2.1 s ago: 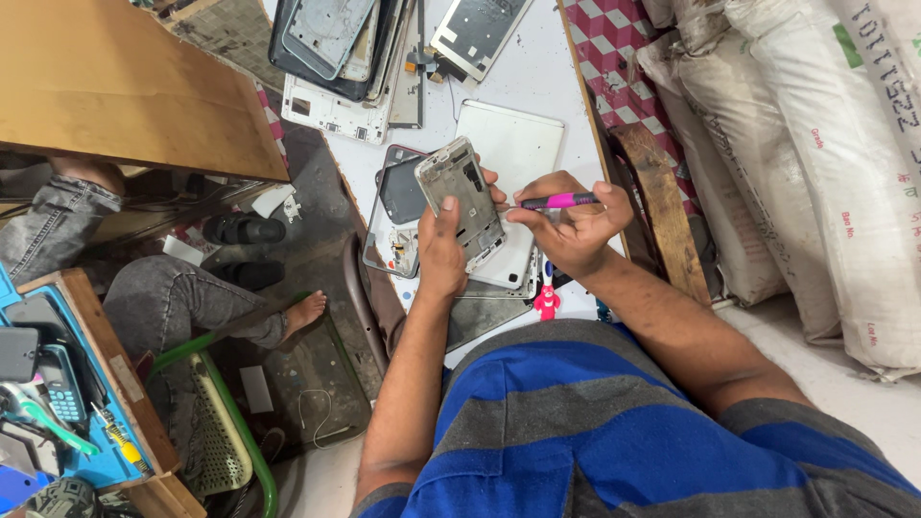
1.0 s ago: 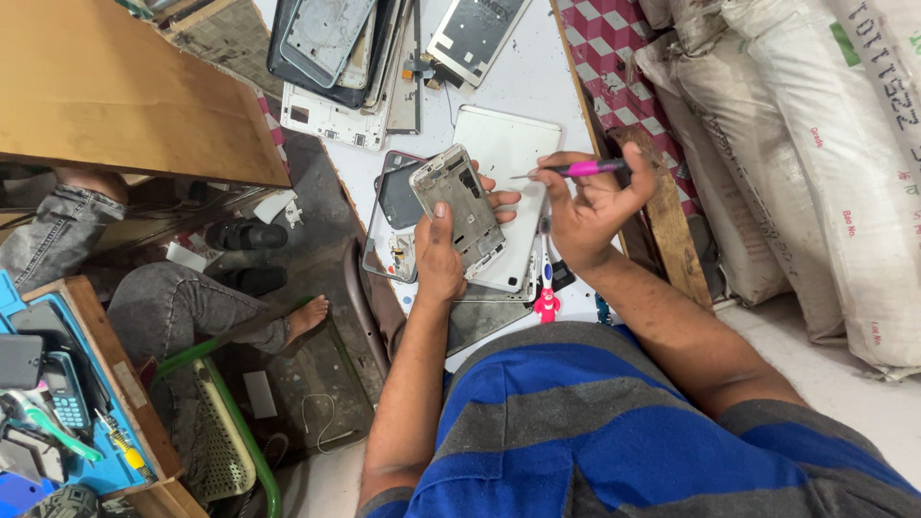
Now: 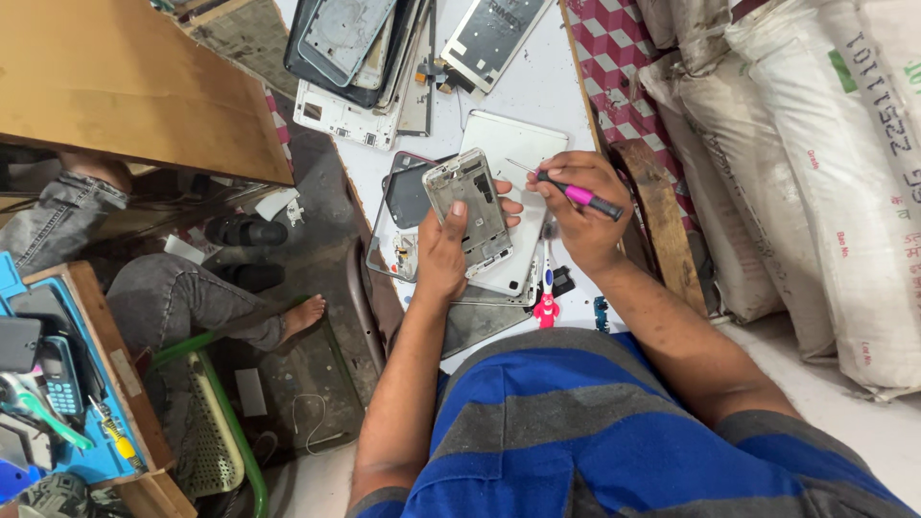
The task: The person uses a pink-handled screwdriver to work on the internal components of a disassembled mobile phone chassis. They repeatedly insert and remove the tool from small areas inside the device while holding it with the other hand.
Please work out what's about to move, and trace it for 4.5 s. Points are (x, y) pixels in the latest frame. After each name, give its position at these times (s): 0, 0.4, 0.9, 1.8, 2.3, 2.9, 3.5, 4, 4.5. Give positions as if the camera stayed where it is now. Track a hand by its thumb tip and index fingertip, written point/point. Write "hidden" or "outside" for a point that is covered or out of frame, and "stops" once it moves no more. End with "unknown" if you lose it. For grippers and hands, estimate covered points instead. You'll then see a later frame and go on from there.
pink and black screwdriver: (576, 193) (571, 203) (542, 242) (529, 254) (527, 250) (532, 246) (535, 245) (526, 248) (523, 247)
right hand: (542, 186)/(554, 176) (544, 192)/(540, 181) (514, 226)/(515, 217) (501, 230)/(498, 220) (498, 227)/(494, 213) (501, 225)/(497, 215) (506, 222)/(497, 213) (498, 223)/(486, 212) (492, 226)/(483, 211)

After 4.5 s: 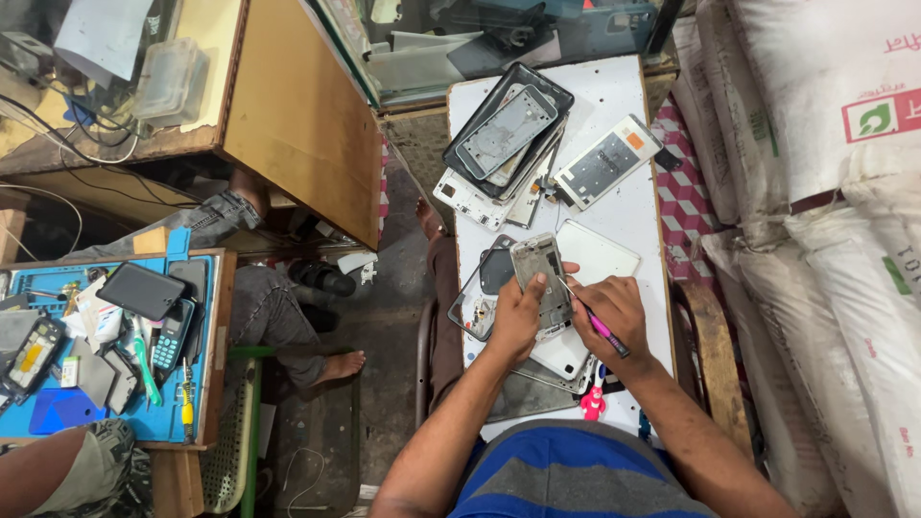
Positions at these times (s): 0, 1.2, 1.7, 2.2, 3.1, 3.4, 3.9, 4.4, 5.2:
pink and black screwdriver: (599, 325) (591, 327) (584, 348) (584, 348) (690, 309) (638, 319) (619, 316) (610, 321) (590, 332)
right hand: (573, 302)/(571, 287) (571, 306)/(567, 278) (579, 292)/(579, 254) (592, 308)/(597, 286) (660, 317)/(663, 285) (608, 305)/(609, 280) (589, 303)/(594, 290) (582, 301)/(587, 293) (570, 306)/(574, 299)

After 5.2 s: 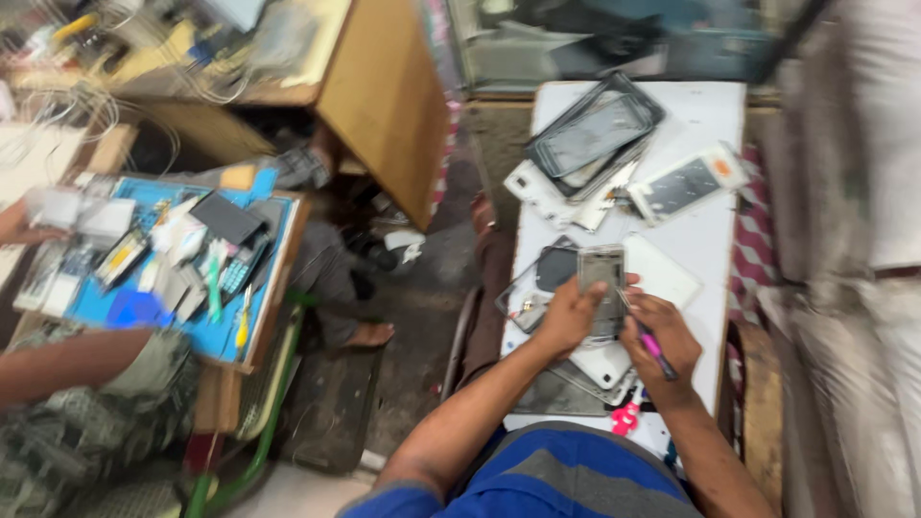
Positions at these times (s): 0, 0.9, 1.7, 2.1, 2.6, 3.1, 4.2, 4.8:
pink and black screwdriver: (648, 344) (637, 340) (651, 344) (659, 341) (667, 348) stops

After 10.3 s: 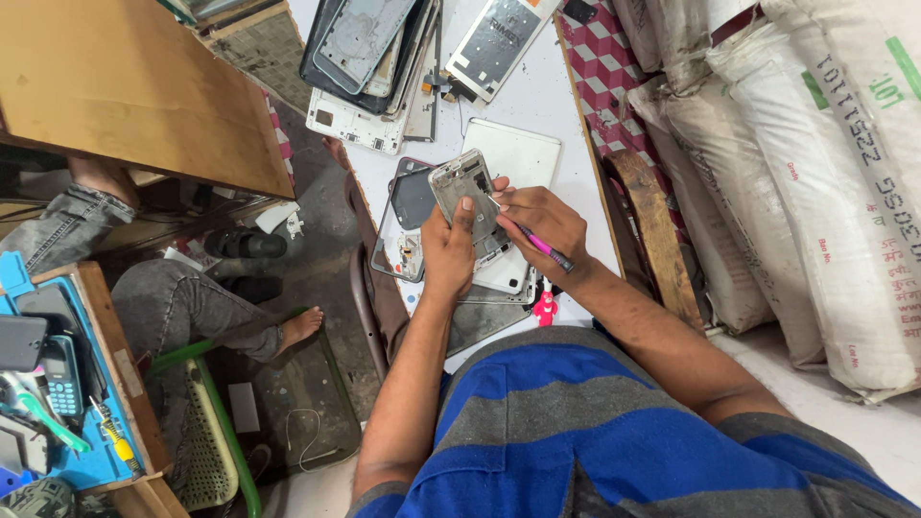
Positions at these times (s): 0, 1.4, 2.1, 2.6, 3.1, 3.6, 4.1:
left hand: (465, 196)/(487, 180) (462, 196)/(478, 180) (466, 202)/(480, 189) (469, 204)/(475, 199) (459, 201)/(477, 183) (461, 200)/(480, 184) (464, 202)/(475, 193)

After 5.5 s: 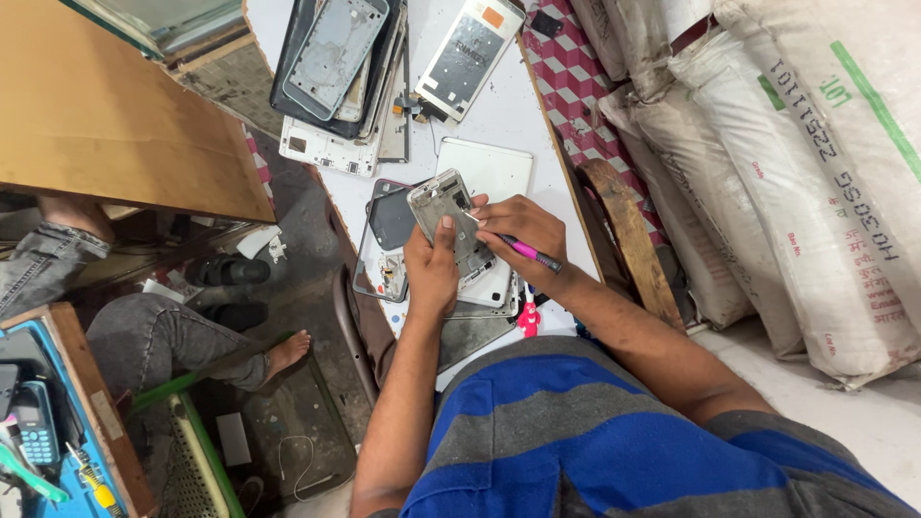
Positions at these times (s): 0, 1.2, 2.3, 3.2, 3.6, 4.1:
pink and black screwdriver: (524, 249) (522, 250) (525, 244) (522, 240) (530, 228) (535, 236)
left hand: (445, 214)/(462, 199) (442, 212)/(461, 197) (441, 216)/(457, 200) (445, 216)/(451, 213) (428, 210)/(454, 199) (409, 209)/(446, 193)
right hand: (478, 234)/(482, 224) (480, 225)/(486, 217) (481, 227)/(482, 220) (479, 222)/(482, 208) (491, 223)/(485, 213) (504, 217)/(490, 200)

